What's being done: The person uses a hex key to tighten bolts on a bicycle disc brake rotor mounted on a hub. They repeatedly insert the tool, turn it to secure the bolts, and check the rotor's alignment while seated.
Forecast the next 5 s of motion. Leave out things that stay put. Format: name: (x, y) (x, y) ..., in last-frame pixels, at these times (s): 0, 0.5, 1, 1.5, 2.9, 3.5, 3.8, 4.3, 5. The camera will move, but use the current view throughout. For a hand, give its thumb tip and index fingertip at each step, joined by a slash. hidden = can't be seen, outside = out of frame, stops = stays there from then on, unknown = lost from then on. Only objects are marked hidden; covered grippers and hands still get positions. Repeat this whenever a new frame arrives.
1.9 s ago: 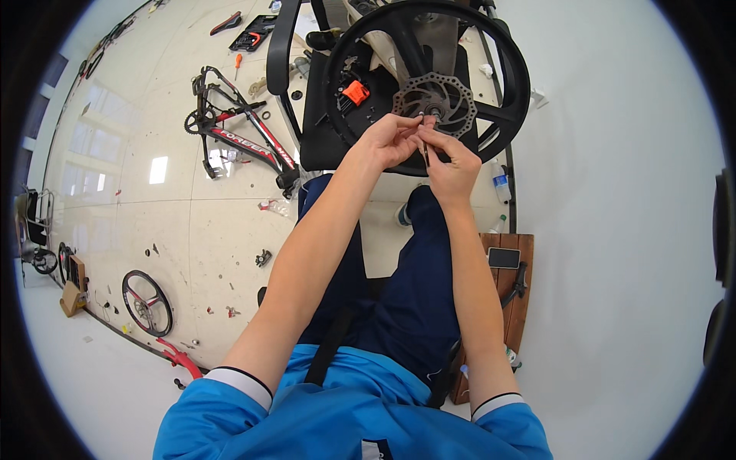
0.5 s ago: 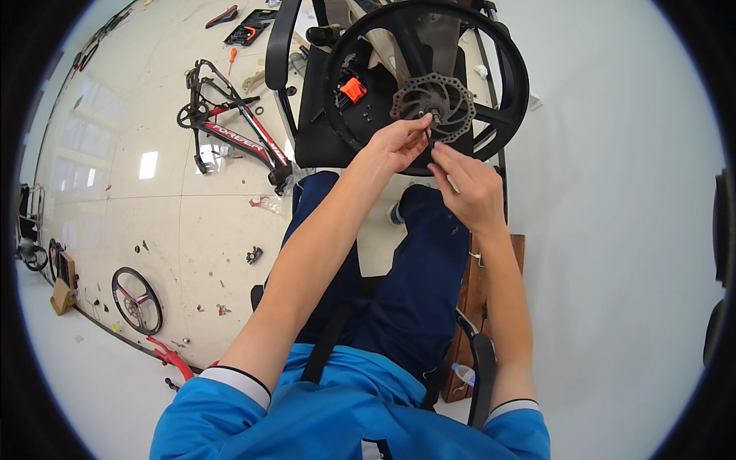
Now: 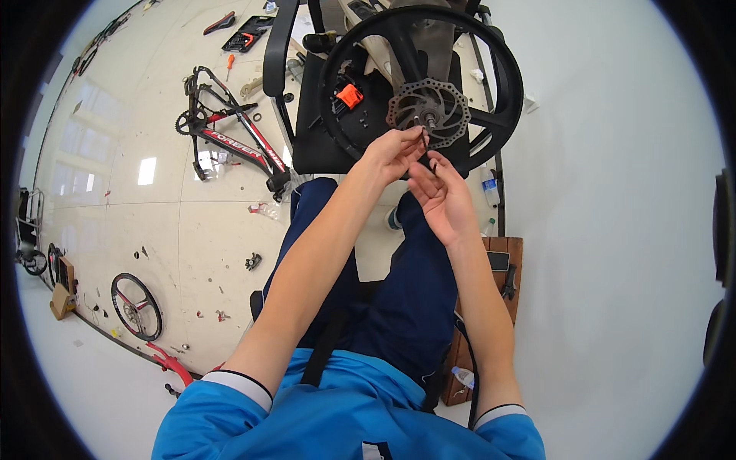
black L-shaped hex key: (428, 152) (430, 149) (419, 147) (417, 129) (412, 123) (409, 138) (427, 196) (447, 167) (446, 156)
small rotor bolt: (361, 122) (361, 122) (361, 122) hidden (359, 128) (406, 112) (419, 109) (423, 107) (426, 110)
left hand: (420, 130)/(421, 130) (424, 125)/(421, 125) (385, 182)/(389, 188) (361, 131)/(362, 125) (359, 130)/(351, 129) (399, 113)/(399, 110) (412, 109)/(415, 105) (416, 106)/(417, 101) (411, 117)/(423, 107)
right hand: (441, 160)/(430, 153) (434, 167)/(440, 160) (422, 161)/(421, 154) (403, 152)/(413, 158) (411, 128)/(415, 166) (407, 154)/(428, 188) (416, 194)/(430, 225) (448, 151)/(456, 191) (453, 119)/(458, 157)

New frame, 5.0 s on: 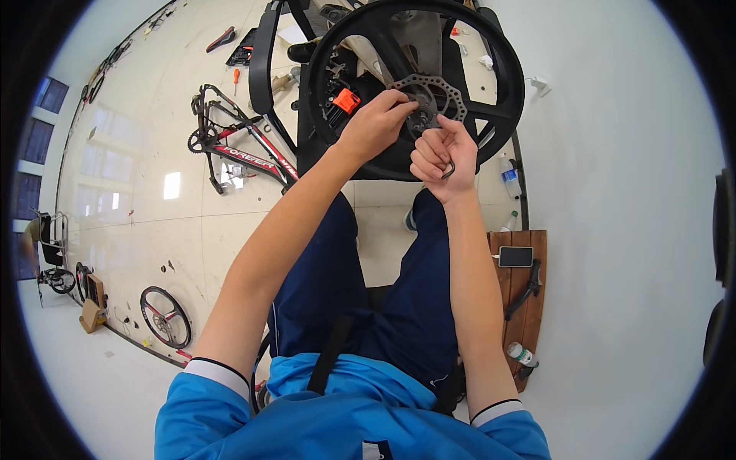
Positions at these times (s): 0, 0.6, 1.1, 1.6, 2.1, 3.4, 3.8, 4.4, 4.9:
black L-shaped hex key: (440, 155) (434, 138) (427, 134) (437, 148) (428, 149) (421, 147) (418, 131) (420, 145) (433, 152)
left hand: (404, 117)/(414, 105) (407, 116)/(415, 105) (403, 124)/(417, 111) (410, 123)/(421, 110) (408, 129)/(419, 116) (409, 126)/(419, 117) (405, 126)/(423, 118) (410, 125)/(420, 114) (418, 129)/(423, 121)
right hand: (444, 114)/(454, 156) (434, 105)/(446, 143) (427, 145)/(419, 131) (429, 146)/(425, 129) (421, 139)/(422, 123) (423, 152)/(416, 132) (429, 169)/(418, 151) (419, 166)/(418, 146) (427, 166)/(436, 163)

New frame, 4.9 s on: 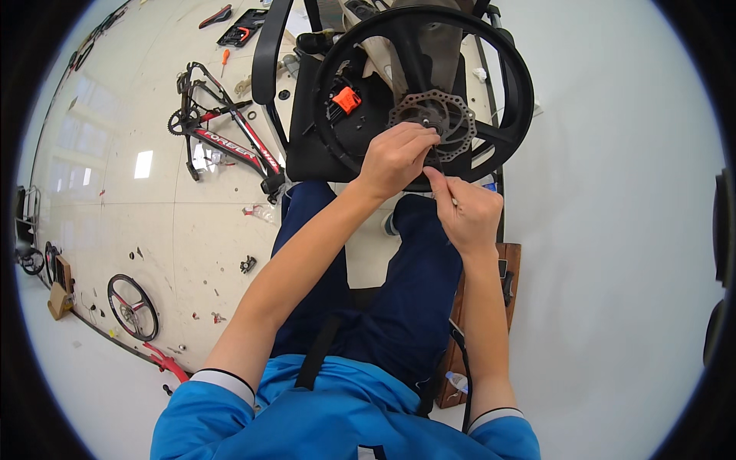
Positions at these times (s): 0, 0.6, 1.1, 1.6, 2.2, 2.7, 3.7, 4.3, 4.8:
black L-shaped hex key: (442, 170) (437, 161) (441, 159) (438, 158) (446, 167) (436, 163) (432, 168) (429, 160) (428, 150)
left hand: (427, 144)/(435, 137) (426, 147)/(435, 136) (428, 145)/(437, 138) (423, 147)/(433, 138) (429, 153)/(435, 144) (427, 155)/(430, 147) (423, 151)/(429, 142) (402, 163)/(402, 156) (417, 181)/(433, 164)
right hand: (434, 183)/(443, 182) (441, 174)/(443, 159) (445, 180)/(448, 161) (439, 171)/(448, 173) (444, 171)/(458, 165) (437, 175)/(445, 163) (431, 177)/(435, 160) (424, 159)/(430, 154) (422, 168)/(424, 157)

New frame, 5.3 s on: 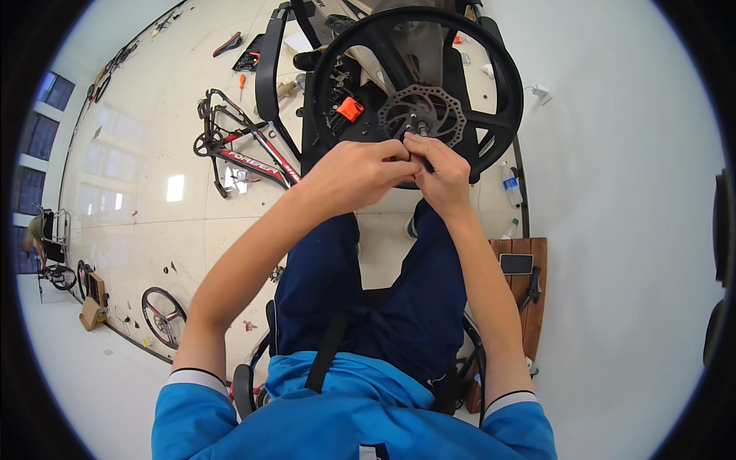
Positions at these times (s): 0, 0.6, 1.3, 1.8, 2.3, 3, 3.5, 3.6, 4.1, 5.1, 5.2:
black L-shaped hex key: (409, 149) (409, 145) (409, 142) (417, 150) (424, 145) (419, 145) (414, 135) (414, 137) (409, 135) (404, 177) (401, 179)
left hand: (396, 181)/(413, 167) (405, 158)/(404, 145) (407, 161)/(409, 146) (409, 166)/(412, 157) (349, 192)/(361, 193) (363, 141)/(366, 140) (361, 135)/(367, 132) (361, 137)/(367, 133) (361, 141)/(365, 136) (372, 147)/(380, 151) (375, 146)/(381, 151)
right hand: (412, 153)/(412, 143) (407, 145)/(417, 143) (407, 153)/(413, 142) (432, 166)/(425, 158) (443, 162)/(435, 157) (421, 169)/(433, 164) (423, 174)/(419, 160) (421, 176)/(418, 162) (410, 166)/(409, 151) (433, 187)/(430, 178) (427, 194)/(424, 181)

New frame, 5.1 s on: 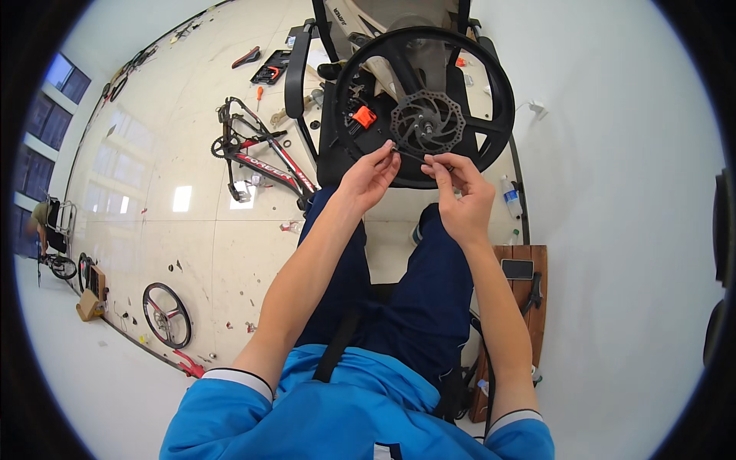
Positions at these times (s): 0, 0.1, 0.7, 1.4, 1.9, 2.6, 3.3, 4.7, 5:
black L-shaped hex key: (414, 158) (412, 159) (437, 133) (436, 129) (446, 128) (439, 128) (442, 128) (440, 134) (434, 143)
small rotor bolt: (394, 147) (395, 147) (428, 121) (429, 119) (435, 119) (437, 116) hidden hidden hidden
left hand: (385, 142)/(392, 146) (388, 142)/(393, 146) (427, 117)/(426, 115) (422, 117)/(428, 116) (429, 121)/(433, 115) (428, 123)/(435, 118) stops
right hand: (438, 165)/(435, 158) (433, 172)/(430, 161) (443, 149)/(447, 137) (441, 144)/(443, 134) (454, 136)/(452, 131) (443, 142)/(445, 133) (450, 129)/(443, 155) (450, 138)/(447, 141) (443, 160)/(443, 147)

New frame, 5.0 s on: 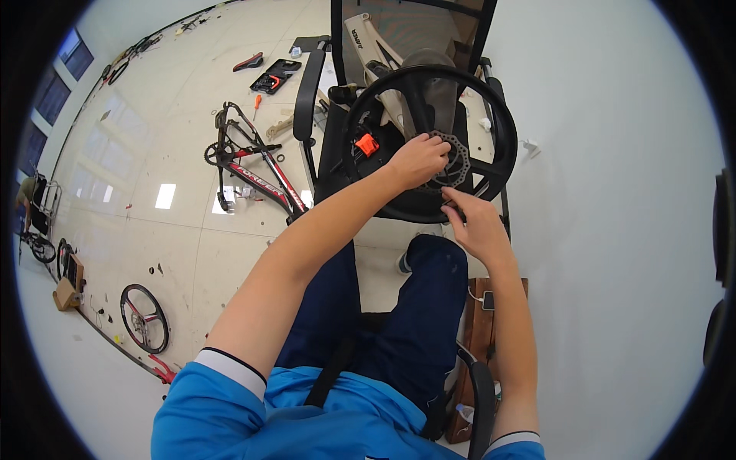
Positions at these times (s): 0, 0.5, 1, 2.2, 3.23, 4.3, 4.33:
black L-shaped hex key: (443, 187) (444, 183) (444, 177) (441, 182) hidden (451, 173) (450, 175)
right hand: (450, 205)/(450, 192) (459, 190)/(449, 182) (446, 184)/(451, 182) (442, 179)/(447, 175) (453, 185)/(448, 179) (459, 192)/(456, 183) (462, 193)/(457, 186)

